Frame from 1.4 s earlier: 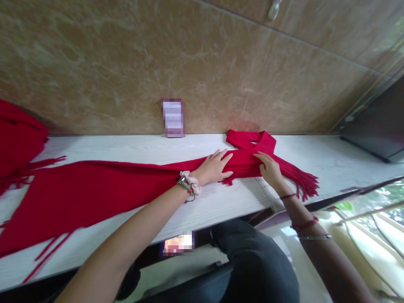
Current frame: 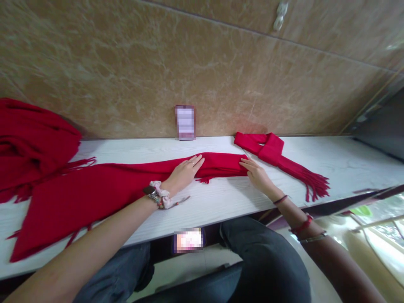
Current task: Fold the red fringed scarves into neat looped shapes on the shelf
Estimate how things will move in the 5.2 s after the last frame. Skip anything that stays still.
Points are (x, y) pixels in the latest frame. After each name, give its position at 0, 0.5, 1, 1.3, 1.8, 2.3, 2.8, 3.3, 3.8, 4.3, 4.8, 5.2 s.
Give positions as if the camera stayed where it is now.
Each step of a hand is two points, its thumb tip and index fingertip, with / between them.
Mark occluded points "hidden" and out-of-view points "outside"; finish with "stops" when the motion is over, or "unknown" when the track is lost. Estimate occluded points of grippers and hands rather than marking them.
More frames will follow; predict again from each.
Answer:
left hand: (192, 167)/(204, 159) (188, 174)/(201, 165) (203, 177)/(201, 166) (202, 174)/(207, 162) (198, 174)/(206, 163) (207, 174)/(210, 161) (206, 175)/(207, 160) (206, 176)/(207, 160) (206, 175)/(207, 160) (203, 173)/(207, 162) (192, 167)/(203, 164) (191, 170)/(199, 169)
right hand: (250, 169)/(237, 161) (248, 166)/(236, 158) (244, 164)/(232, 156) (244, 160)/(227, 157) (243, 166)/(228, 159) (229, 167)/(224, 165) (214, 164)/(211, 156) (237, 159)/(233, 151) (218, 164)/(215, 156) (230, 157)/(224, 151) (219, 170)/(211, 172) (222, 167)/(211, 168)

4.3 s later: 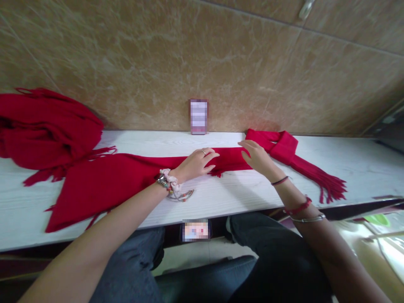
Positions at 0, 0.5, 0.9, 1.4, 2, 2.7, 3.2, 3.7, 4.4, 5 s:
long red fringed scarf: (167, 164) (169, 163) (167, 163) (167, 163) (168, 163) (169, 164) (166, 163) (178, 167) (194, 166) (197, 166)
left hand: (214, 166)/(219, 156) (204, 159)/(215, 157) (203, 163)/(211, 162) (208, 166)/(208, 165) (212, 166)/(210, 164) (213, 164)/(215, 161) (202, 168)/(204, 157) (166, 178)/(165, 159) (138, 164)/(129, 150) (158, 163)/(152, 146)
right hand: (243, 153)/(236, 146) (231, 164)/(223, 165) (234, 161)/(223, 162) (232, 161)/(224, 163) (224, 162)/(223, 163) (225, 159)/(224, 162) (226, 168)/(221, 168) (210, 171)/(203, 160) (202, 165)/(197, 156) (196, 170)/(192, 160)

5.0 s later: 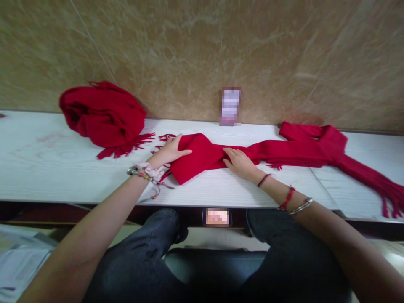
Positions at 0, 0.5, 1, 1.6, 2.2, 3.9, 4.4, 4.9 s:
long red fringed scarf: (221, 157) (221, 156) (201, 158) (208, 158) (212, 158) (202, 163) stops
looped red fringed scarf: (335, 150) (335, 150) (335, 150) (335, 150) (335, 150) hidden (345, 141) (344, 148)
left hand: (190, 149)/(185, 133) (180, 143)/(180, 135) (61, 126)/(63, 121) (108, 155)/(95, 149) (202, 157)/(203, 143) unknown
right hand: (224, 159)/(221, 149) (226, 159)/(221, 152) (226, 159)/(221, 153) (227, 156)/(220, 153) (275, 152)/(268, 148) unknown

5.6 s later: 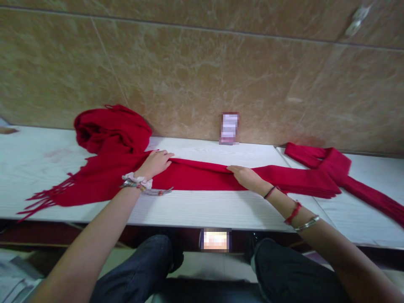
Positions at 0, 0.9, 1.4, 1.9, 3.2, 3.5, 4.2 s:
left hand: (170, 161)/(174, 157) (148, 163)/(154, 159) unknown
right hand: (234, 173)/(225, 169) (241, 177)/(230, 169) (241, 179)/(231, 173) (238, 178)/(225, 171) (243, 173)/(230, 165) (242, 184)/(228, 182) (240, 174)/(229, 168)

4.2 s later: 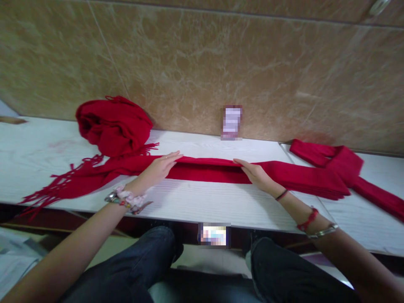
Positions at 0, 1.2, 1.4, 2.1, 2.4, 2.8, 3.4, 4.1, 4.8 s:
left hand: (178, 164)/(186, 158) (182, 178)/(194, 170) (191, 172)/(202, 167) (202, 182)/(209, 175) (210, 183)/(215, 174) (228, 179)/(231, 169) (226, 181)/(226, 166) (225, 180)/(225, 165) (218, 175)/(219, 164)
right hand: (240, 170)/(229, 163) (240, 177)/(226, 171) (239, 173)/(226, 166) (235, 187)/(224, 179) (235, 187)/(225, 175) (245, 176)/(242, 167) (238, 176)/(241, 164) (242, 175)/(241, 163) (233, 178)/(233, 166)

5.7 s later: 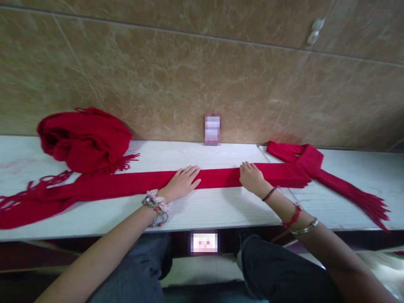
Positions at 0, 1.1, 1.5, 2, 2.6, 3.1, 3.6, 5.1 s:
left hand: (199, 180)/(201, 170) (205, 181)/(204, 170) (205, 181)/(204, 169) (180, 180)/(180, 169) (117, 192)/(134, 185) (65, 198)/(86, 183) unknown
right hand: (241, 172)/(238, 165) (228, 180)/(224, 172) (224, 177)/(220, 169) (226, 182)/(221, 181) (188, 190)/(183, 182) (160, 194)/(154, 189) (157, 193)/(150, 191) (149, 192)/(132, 193)

